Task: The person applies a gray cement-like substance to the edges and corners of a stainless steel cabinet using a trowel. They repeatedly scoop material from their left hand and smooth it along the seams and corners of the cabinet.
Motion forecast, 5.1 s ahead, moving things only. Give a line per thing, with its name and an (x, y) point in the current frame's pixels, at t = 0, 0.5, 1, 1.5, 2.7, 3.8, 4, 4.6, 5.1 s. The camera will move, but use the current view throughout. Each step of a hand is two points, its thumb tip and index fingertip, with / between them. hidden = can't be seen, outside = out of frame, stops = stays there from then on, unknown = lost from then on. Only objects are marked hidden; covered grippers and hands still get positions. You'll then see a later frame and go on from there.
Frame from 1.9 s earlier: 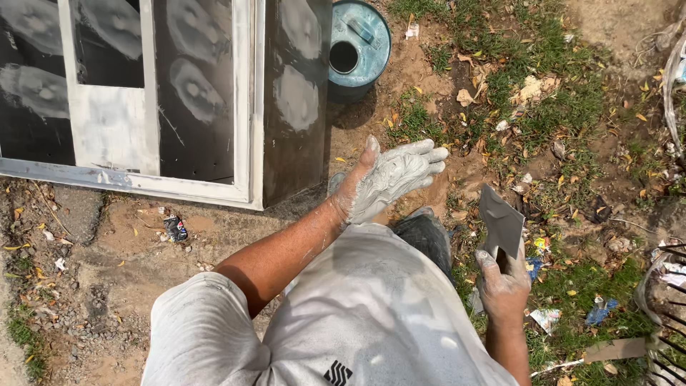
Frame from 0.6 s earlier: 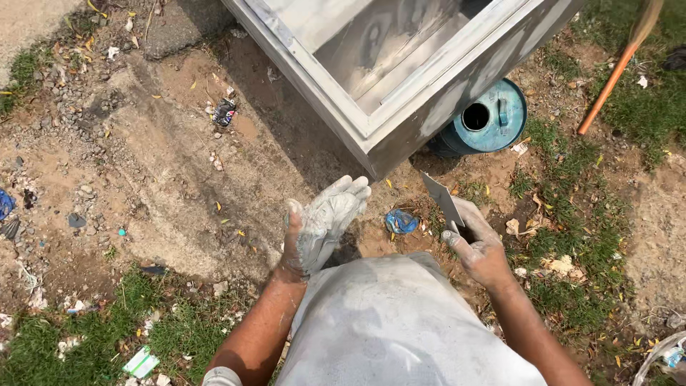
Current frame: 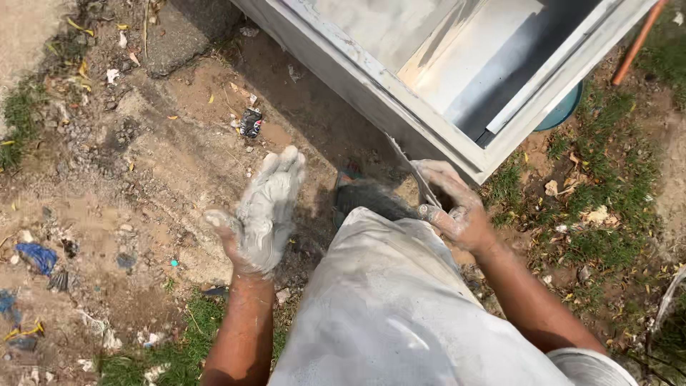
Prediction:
wide metal putty trowel: (414, 172) (326, 166) (661, 109) (563, 70) (512, 150) (503, 161) (523, 169) (516, 166) (528, 141)
left hand: (205, 219)/(273, 155) (284, 87)/(317, 66) (339, 117)/(375, 106) (326, 129)/(354, 104) (430, 80)/(501, 70) (418, 63)/(478, 43) (405, 59)/(460, 35) (414, 69)/(465, 46) (410, 68)/(452, 45)
right hand: (420, 213)/(416, 171) (325, 211)/(330, 165) (607, 113)/(598, 109) (510, 107)/(510, 103) (526, 185)/(513, 160) (518, 193)/(504, 171) (535, 205)/(519, 182) (535, 204)/(517, 180) (548, 172)/(532, 148)

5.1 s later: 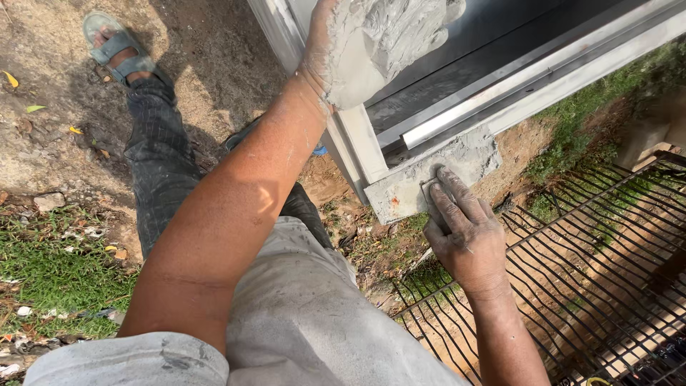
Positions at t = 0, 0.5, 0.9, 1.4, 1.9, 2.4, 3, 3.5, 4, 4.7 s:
wide metal putty trowel: (433, 176) (437, 211) (428, 170) (466, 176) (483, 147) (452, 211) (421, 199) (419, 183) (601, 180) (436, 224)
left hand: outside outside outside outside outside outside outside/(427, 1) outside outside (469, 52)/(453, 42)
right hand: (433, 221)/(433, 189) (434, 239)/(436, 213) (430, 216)/(427, 184) (465, 219)/(468, 189) (489, 187)/(484, 158) (454, 250)/(454, 227) (416, 239)/(414, 215) (416, 232)/(416, 200) (550, 192)/(563, 165) (387, 229)/(381, 225)

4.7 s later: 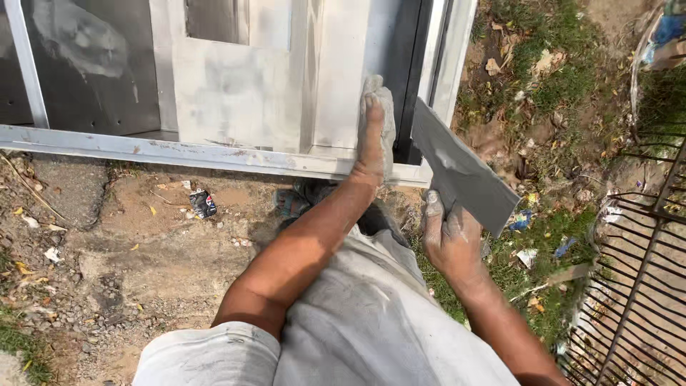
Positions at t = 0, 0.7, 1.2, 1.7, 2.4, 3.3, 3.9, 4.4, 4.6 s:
wide metal putty trowel: (461, 172) (417, 194) (409, 186) (408, 193) (396, 220) (414, 259) (394, 241) (438, 235) (459, 210)
left hand: (371, 102)/(373, 79) (332, 144)/(346, 191) (327, 149)/(338, 196) (331, 152)/(335, 199) (329, 155)/(334, 198) (352, 137)/(375, 115) (398, 161)/(414, 104) (337, 123)/(349, 100) (312, 121)/(324, 102)
right hand: (431, 205)/(434, 201) (388, 232)/(411, 201) (383, 214)/(401, 186) (381, 228)/(403, 196) (379, 246)/(391, 219) (398, 292)/(412, 259) (393, 283)/(397, 232) (416, 266)/(423, 231) (434, 243)/(446, 211)

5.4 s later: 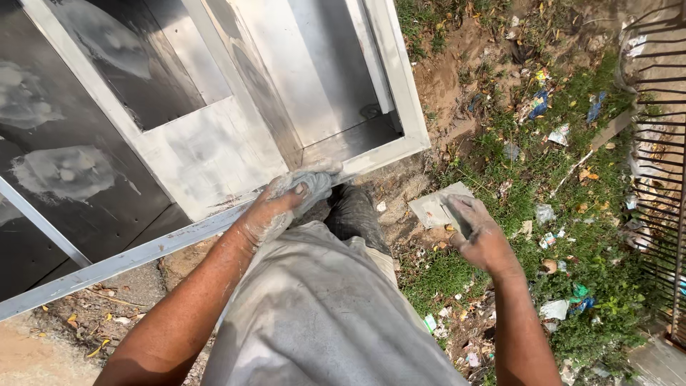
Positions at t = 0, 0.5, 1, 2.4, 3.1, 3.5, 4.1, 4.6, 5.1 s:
wide metal putty trowel: (443, 207) (452, 107) (426, 108) (422, 189) (377, 170) (351, 188) (358, 185) (371, 170) (359, 176)
left hand: (303, 188)/(317, 174) (315, 190)/(348, 140) (326, 207)/(347, 154) (382, 197)/(412, 155) (424, 222)/(401, 207) (397, 232)/(375, 221) (402, 229)/(382, 213) (413, 219)/(396, 217) (404, 219)/(390, 214)
right hand: (455, 231)/(442, 197) (485, 133)/(458, 124) (460, 124)/(431, 124) (449, 214)/(421, 203) (433, 175)/(419, 151) (419, 120)/(412, 117) (456, 85)/(455, 84) (433, 117)/(420, 115) (435, 105)/(418, 110)

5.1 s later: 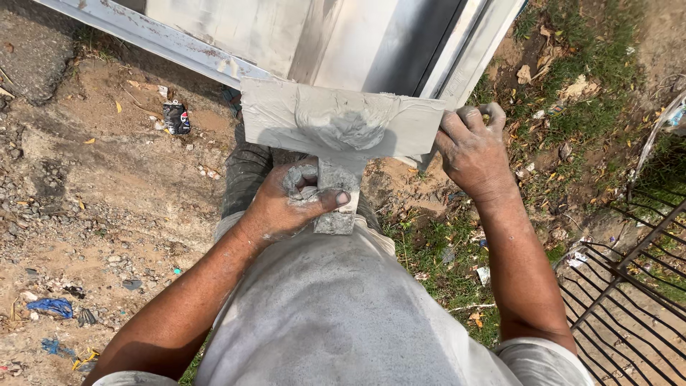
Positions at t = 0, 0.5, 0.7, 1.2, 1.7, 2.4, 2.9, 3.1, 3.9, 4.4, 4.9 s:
wide metal putty trowel: (342, 125) (364, 124) (371, 119) (351, 114) (377, 115) (421, 141) (514, 185) (495, 167) (450, 128) (487, 160) (586, 23)
left hand: (344, 200)/(334, 188) (353, 201)/(342, 187) (361, 194)/(356, 177) (351, 190)/(341, 177) (369, 190)/(365, 175) (391, 211)/(394, 191) (352, 176)/(421, 133) (391, 173)/(491, 143) (229, 174)/(327, 97) (232, 159)/(313, 105) (252, 185)/(330, 127)
right hand: (449, 142)/(434, 133) (439, 181)/(445, 173) (431, 155)/(436, 141) (437, 138)/(423, 133) (462, 207)/(481, 192) (416, 223)/(412, 188) (497, 224)/(537, 193) (509, 204)/(506, 208) (476, 168)/(454, 145) (505, 190)/(480, 159) (534, 82)/(547, 56)

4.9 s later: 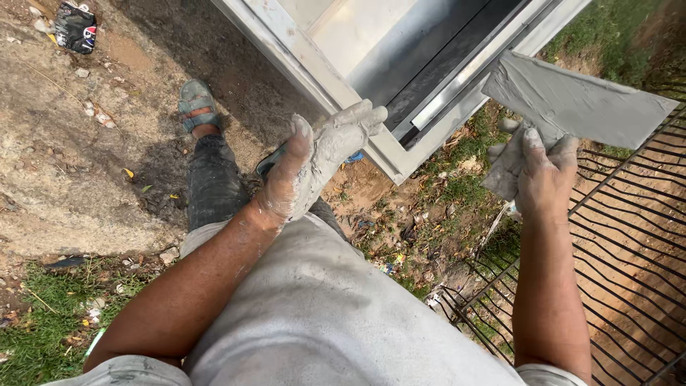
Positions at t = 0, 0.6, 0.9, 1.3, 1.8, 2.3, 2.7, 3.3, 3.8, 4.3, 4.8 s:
wide metal putty trowel: (573, 105) (484, 179) (490, 198) (407, 111) (458, 181) (448, 141) (450, 150) (465, 191) (489, 117) (474, 237) (521, 307)
left hand: (294, 128)/(366, 104) (381, 74)/(363, 29) (353, 58)/(352, 14) (332, 85)/(354, 45) (330, 110)/(350, 64) (322, 117)/(339, 70) (343, 109)/(361, 62) (358, 107)/(392, 70) (361, 35)/(412, 34) (467, 73)/(446, 25) (456, 83)/(457, 54)
right hand: (524, 135)/(534, 119) (441, 215)/(462, 192) (474, 230)/(483, 190) (417, 155)/(392, 138) (473, 213)/(459, 185) (463, 182)/(445, 154) (462, 191)/(447, 160) (485, 215)/(480, 182) (465, 144)/(482, 129) (427, 242)/(436, 230) (494, 312)/(493, 307)

